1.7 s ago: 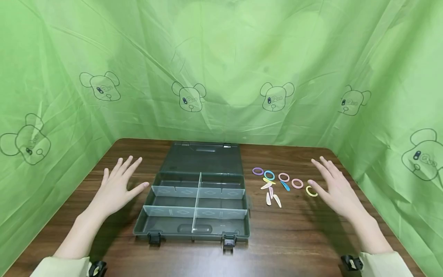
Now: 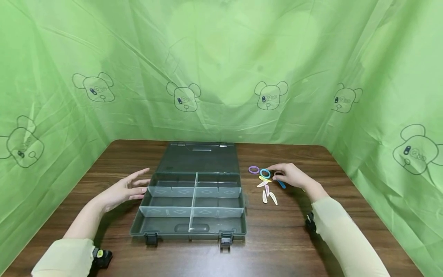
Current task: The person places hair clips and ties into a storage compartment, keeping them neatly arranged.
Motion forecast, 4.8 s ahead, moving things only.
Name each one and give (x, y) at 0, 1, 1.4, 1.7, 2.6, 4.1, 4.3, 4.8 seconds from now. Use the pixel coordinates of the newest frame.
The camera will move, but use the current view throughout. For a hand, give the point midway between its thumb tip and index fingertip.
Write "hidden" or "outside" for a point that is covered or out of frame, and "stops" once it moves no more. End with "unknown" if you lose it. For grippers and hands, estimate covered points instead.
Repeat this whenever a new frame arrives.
blue hair tie: (265, 173) (264, 173) (265, 172) (265, 169) (259, 162) (229, 178) (230, 179) (232, 188)
right hand: (270, 175) (268, 177) (270, 175) (270, 172) (263, 166) (232, 180) (232, 180) (241, 177)

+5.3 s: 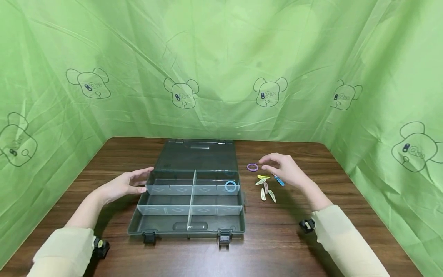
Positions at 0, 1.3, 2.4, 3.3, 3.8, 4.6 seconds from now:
yellow hair tie: (306, 185) (306, 185) (304, 186) (301, 179) (294, 173) (269, 162)
right hand: (261, 166) (306, 174) (302, 184) (301, 177) (294, 170) (269, 160)

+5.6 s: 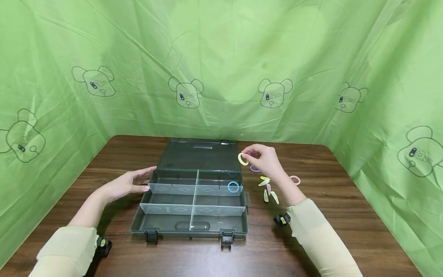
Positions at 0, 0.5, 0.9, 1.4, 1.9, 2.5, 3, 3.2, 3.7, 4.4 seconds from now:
yellow hair tie: (244, 158) (231, 168) (226, 175) (221, 185) stops
left hand: (149, 178) (149, 178) (149, 178) (149, 179) (149, 179) (153, 170) stops
right hand: (241, 156) (229, 165) (224, 172) (228, 171) (243, 166) (265, 167) (282, 166) (287, 166) (292, 168) (292, 176)

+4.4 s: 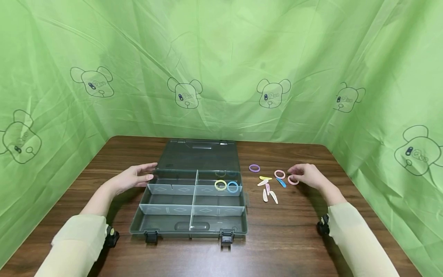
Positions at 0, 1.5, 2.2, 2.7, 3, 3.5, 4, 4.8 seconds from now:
pink hair tie: (293, 179) (292, 181) (285, 173) (274, 165) (266, 162) (251, 162) (236, 166) (229, 177)
right hand: (290, 175) (292, 179) (284, 170) (274, 163) (267, 159) (251, 159) (237, 162) (229, 174)

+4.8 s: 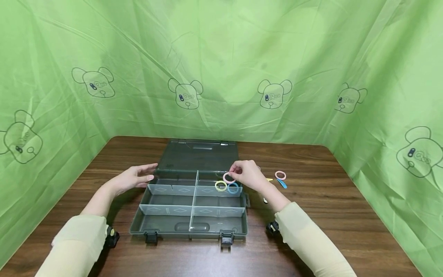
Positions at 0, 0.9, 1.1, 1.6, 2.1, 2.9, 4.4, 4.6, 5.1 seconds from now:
right hand: (229, 175) (242, 173) (249, 171) (268, 169) (280, 171) (285, 177) stops

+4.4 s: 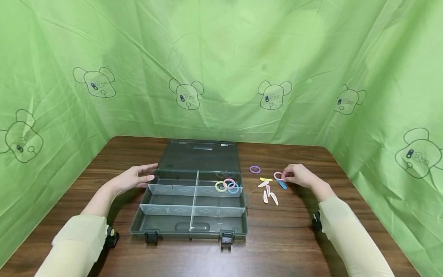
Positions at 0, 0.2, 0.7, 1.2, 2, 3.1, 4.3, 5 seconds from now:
light pink hair tie: (279, 175) (279, 175) (278, 173) (277, 168) (269, 162) (246, 160) (228, 177) (227, 187)
right hand: (284, 181) (284, 180) (283, 178) (282, 173) (275, 167) (250, 166) (231, 182) (237, 179)

